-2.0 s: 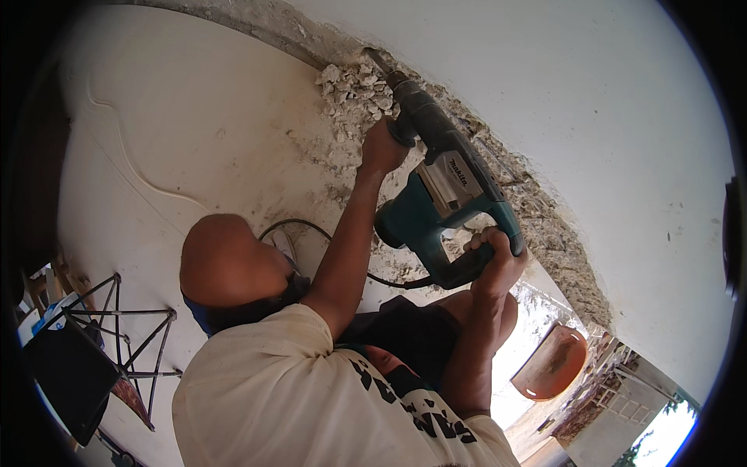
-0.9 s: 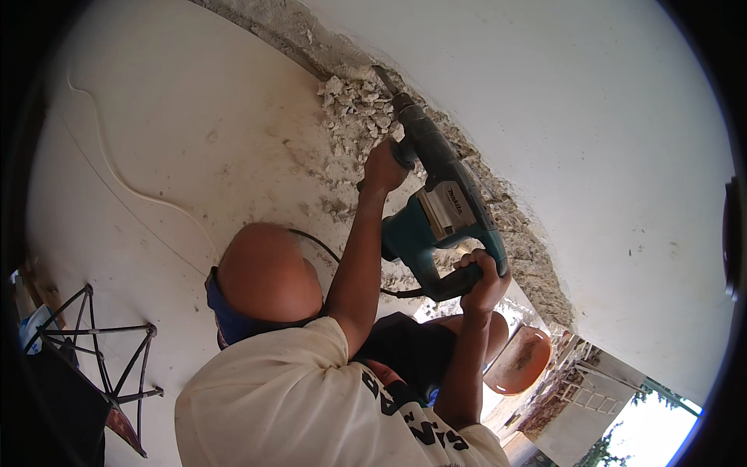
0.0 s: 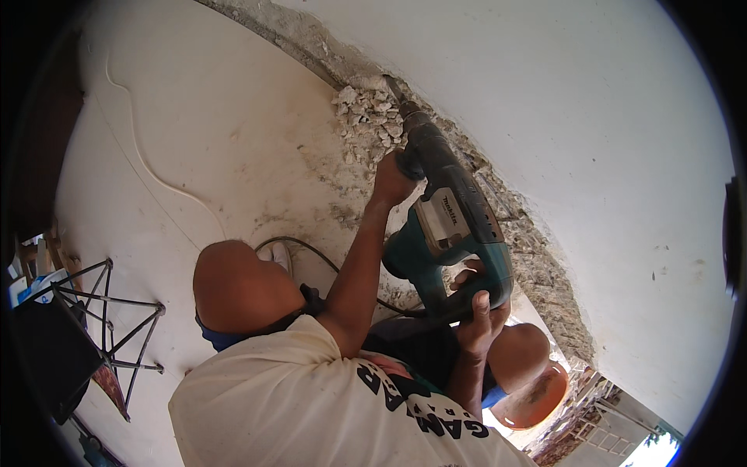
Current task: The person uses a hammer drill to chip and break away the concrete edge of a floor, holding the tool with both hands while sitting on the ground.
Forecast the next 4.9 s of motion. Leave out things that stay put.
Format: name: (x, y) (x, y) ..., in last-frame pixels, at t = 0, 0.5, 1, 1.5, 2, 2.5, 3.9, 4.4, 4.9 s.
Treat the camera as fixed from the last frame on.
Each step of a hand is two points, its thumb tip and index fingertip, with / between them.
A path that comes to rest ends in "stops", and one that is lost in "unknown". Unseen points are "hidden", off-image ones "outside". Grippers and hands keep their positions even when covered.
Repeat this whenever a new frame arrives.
teal and black Makita hammer drill: (447, 218) (454, 216) (460, 225) (458, 224) (458, 223) (453, 221) (433, 223) (422, 220) (412, 205)
left hand: (422, 173)/(412, 161) (415, 182)/(410, 173) (425, 183)/(415, 173) (418, 177)/(410, 173) (418, 183)/(411, 177) (423, 183)/(415, 179) (409, 186)/(408, 181) (400, 176)/(388, 163) (390, 159)/(377, 149)
right hand: (484, 292)/(480, 265) (504, 259)/(490, 252) (504, 266)/(491, 267) (503, 263)/(488, 266) (504, 262)/(489, 266) (496, 260)/(478, 265) (457, 281)/(452, 281) (440, 272)/(442, 271) (431, 255)/(433, 254)

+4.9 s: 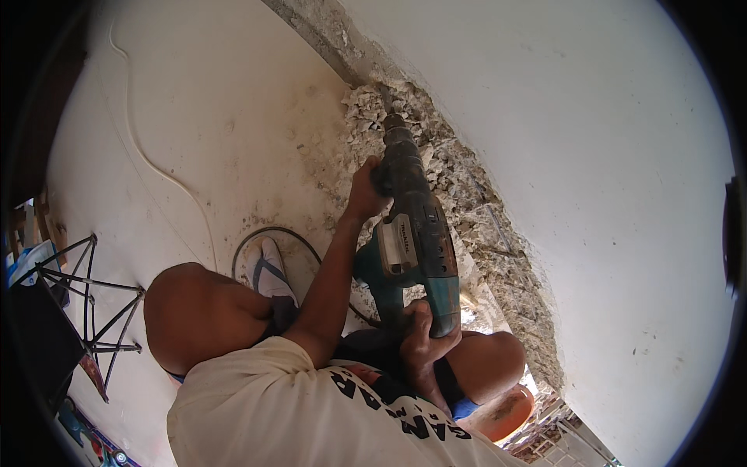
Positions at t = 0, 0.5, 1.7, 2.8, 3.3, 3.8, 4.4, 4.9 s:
teal and black Makita hammer drill: (413, 236) (424, 227) (429, 210) (424, 221) (440, 268) (428, 251) (424, 238) (435, 233)
left hand: (398, 174)/(386, 161) (405, 175)/(393, 161) (403, 168)/(390, 153) (406, 183)/(393, 167) (435, 212)/(428, 193) (422, 200)/(421, 175) (415, 187)/(414, 165) (422, 183)/(421, 165)
right hand: (425, 301)/(427, 298) (443, 287)/(440, 284) (460, 260)/(457, 259) (447, 289)/(446, 287) (444, 357)/(455, 348) (424, 334)/(439, 328) (424, 317)/(442, 307) (448, 299)/(461, 294)

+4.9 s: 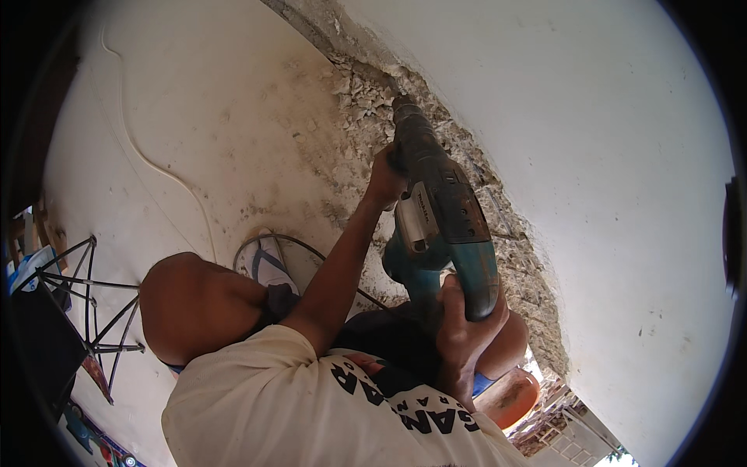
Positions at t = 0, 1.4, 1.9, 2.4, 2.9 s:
teal and black Makita hammer drill: (432, 210) (453, 251) (453, 234) stops
left hand: (416, 162)/(415, 144) (425, 185)/(416, 164) (414, 173)/(408, 154) stops
right hand: (449, 276)/(462, 271) (482, 319)/(471, 310) (482, 287)/(477, 287) stops

